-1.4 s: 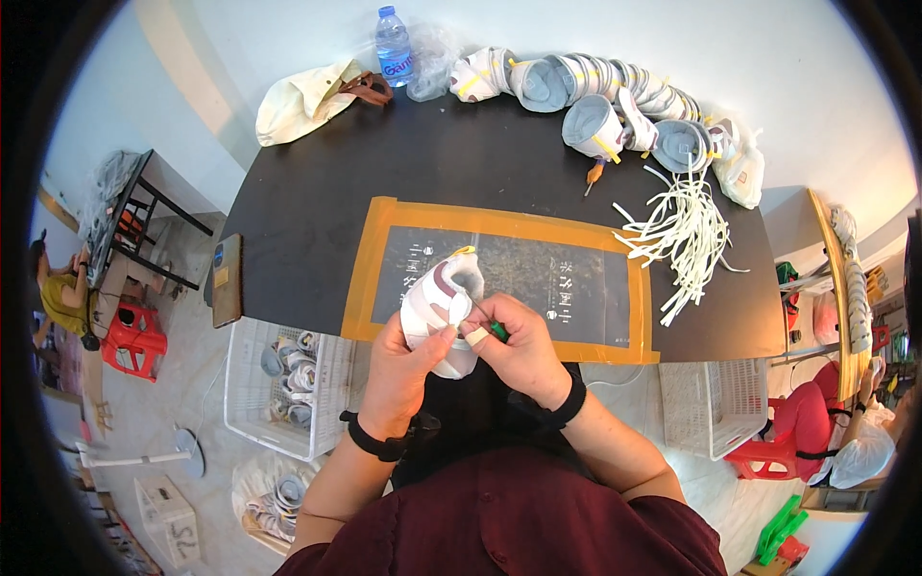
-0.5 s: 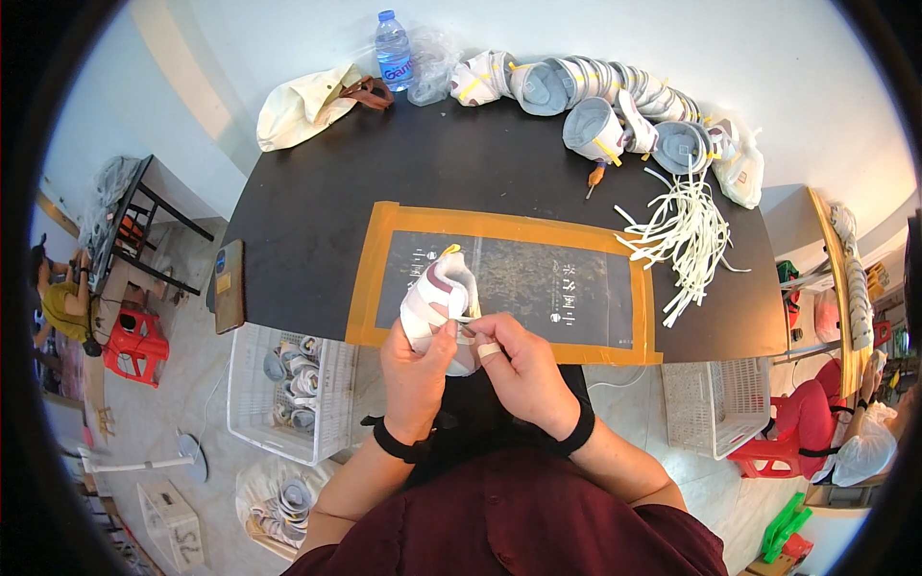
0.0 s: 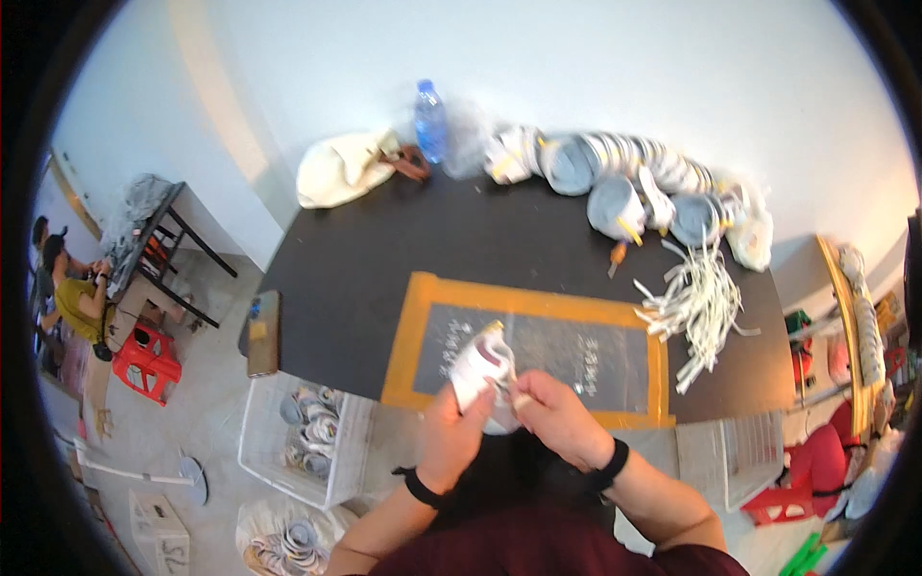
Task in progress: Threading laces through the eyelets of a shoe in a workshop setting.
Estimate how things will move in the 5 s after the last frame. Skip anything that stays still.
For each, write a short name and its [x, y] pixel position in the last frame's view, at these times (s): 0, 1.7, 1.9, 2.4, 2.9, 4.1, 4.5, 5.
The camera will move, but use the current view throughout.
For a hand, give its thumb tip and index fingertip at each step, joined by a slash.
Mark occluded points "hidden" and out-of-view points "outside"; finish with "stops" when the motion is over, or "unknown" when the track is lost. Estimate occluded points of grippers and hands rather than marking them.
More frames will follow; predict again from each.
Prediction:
white and mauve shoe upper: [484, 374] [489, 408] [490, 406] [495, 408] [491, 403] [523, 412] [463, 357] [515, 362]
green-handled lacing hook: hidden [523, 394] [516, 384] [510, 375] [506, 371] [566, 451] [573, 424] hidden
left hand: [487, 392]/[485, 380] [486, 408]/[486, 374] [480, 408]/[477, 374] [487, 408]/[485, 376] [480, 400]/[479, 371] [486, 423]/[494, 408] [469, 404]/[476, 396] [502, 368]/[510, 355]
right hand: [514, 396]/[509, 399] [506, 406]/[506, 395] [508, 397]/[510, 383] [505, 397]/[505, 383] [499, 386]/[501, 372] [560, 430]/[537, 407] [549, 419]/[550, 405] [542, 358]/[550, 335]

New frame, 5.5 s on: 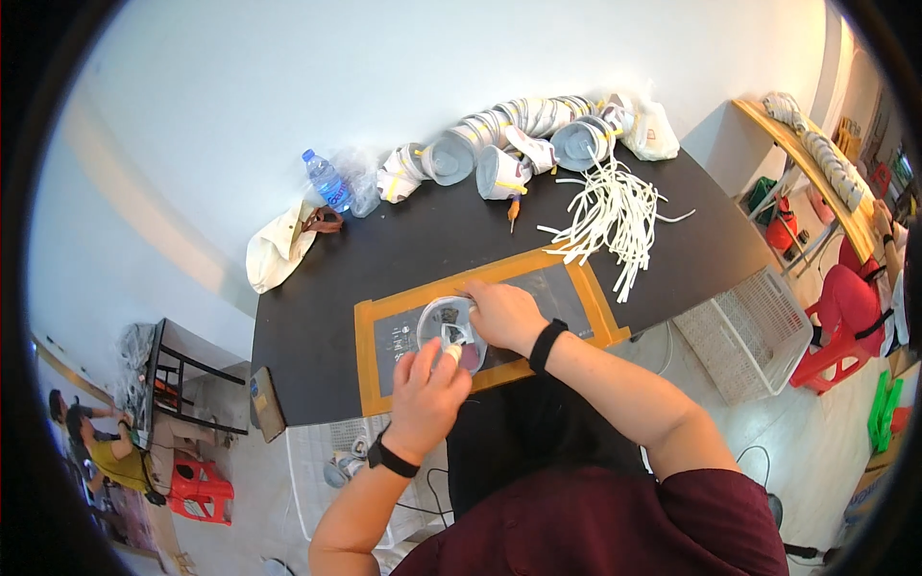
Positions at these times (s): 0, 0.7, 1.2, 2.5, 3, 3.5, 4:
left hand: [455, 383]/[458, 368] [433, 338]/[437, 321] [457, 318]/[456, 312] [457, 315]/[454, 312] [449, 312]/[444, 312] [451, 316]/[441, 317] [441, 312]/[438, 312]
right hand: [476, 309]/[472, 297] [484, 356]/[473, 344] [482, 358]/[466, 332] [477, 352]/[474, 335] [478, 355]/[464, 324] [469, 354]/[456, 320] [463, 351]/[460, 332]

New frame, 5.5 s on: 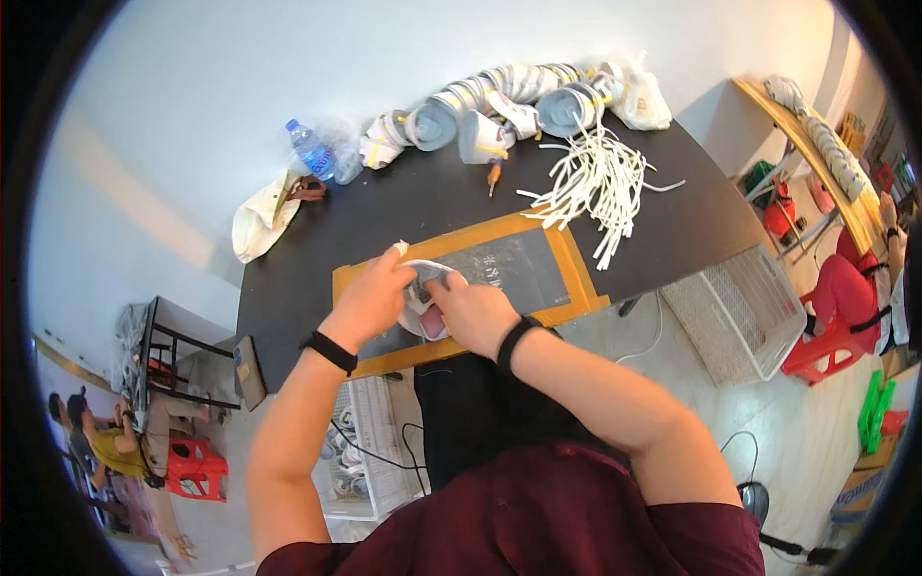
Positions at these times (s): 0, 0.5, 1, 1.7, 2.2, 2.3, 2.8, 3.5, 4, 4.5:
left hand: [397, 289]/[409, 279] [403, 302]/[404, 293] [417, 307]/[408, 309] [414, 312]/[411, 309] [409, 302]/[406, 298] [406, 300]/[405, 296] [408, 312]/[406, 297] [399, 298]/[398, 294] [402, 298]/[400, 296] [405, 293]/[405, 290]
right hand: [447, 315]/[436, 293] [447, 348]/[440, 335] [448, 349]/[433, 322] [443, 342]/[434, 318] [442, 339]/[426, 307] [440, 339]/[426, 307] [442, 337]/[427, 305] [431, 337]/[424, 307] [441, 343]/[422, 303] [433, 337]/[425, 303]

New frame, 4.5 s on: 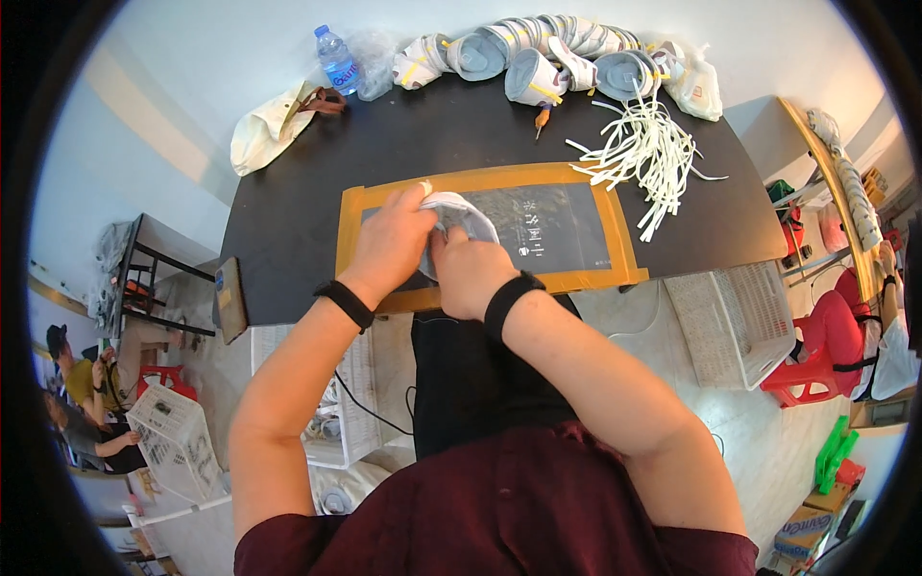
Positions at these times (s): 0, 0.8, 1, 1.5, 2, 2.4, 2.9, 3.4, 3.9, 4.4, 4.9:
white and mauve shoe upper: [457, 228] [456, 224] [459, 222] [460, 224] [460, 224] [455, 220] [456, 294] [484, 385] [470, 363] [287, 395] hidden
left hand: [426, 226]/[426, 223] [421, 226]/[424, 222] [425, 218]/[427, 216] [429, 221]/[430, 217] [428, 223]/[427, 220] [429, 218]/[426, 215] [417, 273]/[435, 262] [427, 332]/[456, 353] [440, 385]/[411, 334] [293, 407]/[270, 395] [394, 339]/[392, 316]
right hand: [449, 279]/[445, 241] [455, 277]/[445, 236] [456, 275]/[446, 238] [453, 280]/[447, 234] [459, 280]/[446, 233] [460, 267]/[446, 235] [523, 346]/[478, 309] [520, 404]/[511, 391] [486, 358]/[474, 360] [465, 370]/[454, 362] [520, 141]/[523, 132]

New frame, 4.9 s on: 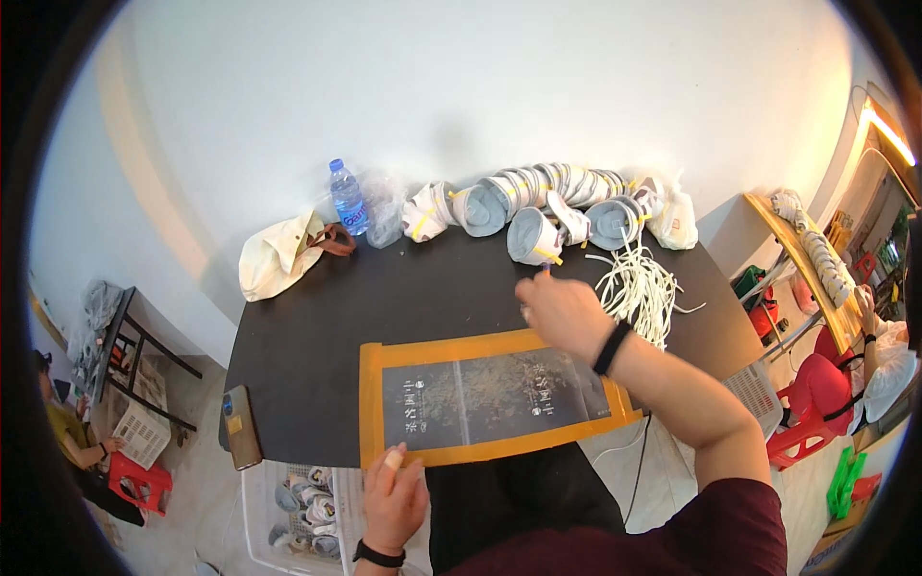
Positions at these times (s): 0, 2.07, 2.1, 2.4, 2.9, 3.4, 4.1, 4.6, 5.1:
white and mauve shoe upper: [534, 236] [472, 430] [472, 424] [487, 413] [478, 410] [475, 414] [452, 393] stops
single white shoelace: hidden hidden hidden [573, 307] [546, 374] [547, 383] [506, 398] [506, 390] [507, 389]
left hand: [418, 484]/[416, 465] [471, 443]/[474, 431] [469, 439]/[472, 426] [479, 423]/[485, 410] [486, 431]/[482, 417] [496, 441]/[486, 430] [456, 410]/[452, 401] [462, 415]/[457, 407] [460, 417]/[455, 410]
right hand: [529, 310]/[532, 300] [555, 377]/[552, 355] [568, 351]/[567, 340] [572, 320]/[573, 319] [510, 426]/[507, 421] [513, 430]/[510, 428] [523, 420]/[497, 397] [497, 426]/[482, 409] [496, 427]/[478, 412]

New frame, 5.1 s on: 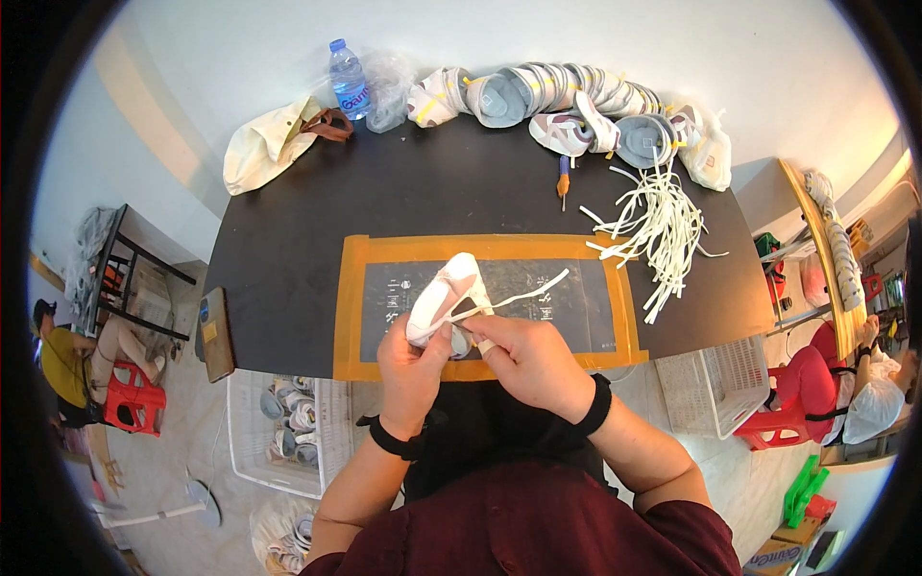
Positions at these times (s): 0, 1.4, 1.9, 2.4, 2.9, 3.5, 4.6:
white and mauve shoe upper: [448, 304] [445, 291] [444, 297] [439, 289] [439, 282] hidden [479, 395]
single white shoelace: [504, 302] [498, 258] [512, 267] [493, 262] [499, 258] hidden [471, 411]
left hand: [447, 329]/[443, 319] [430, 311]/[436, 315] [429, 306]/[440, 313] [426, 309]/[433, 322] [425, 301]/[429, 306] [459, 370]/[479, 353] [466, 441]/[485, 434]
right hand: [486, 346]/[468, 325] [436, 315]/[426, 317] [437, 307]/[438, 312] [422, 306]/[416, 318] [421, 286]/[422, 298] [423, 375]/[414, 355] [509, 421]/[506, 409]

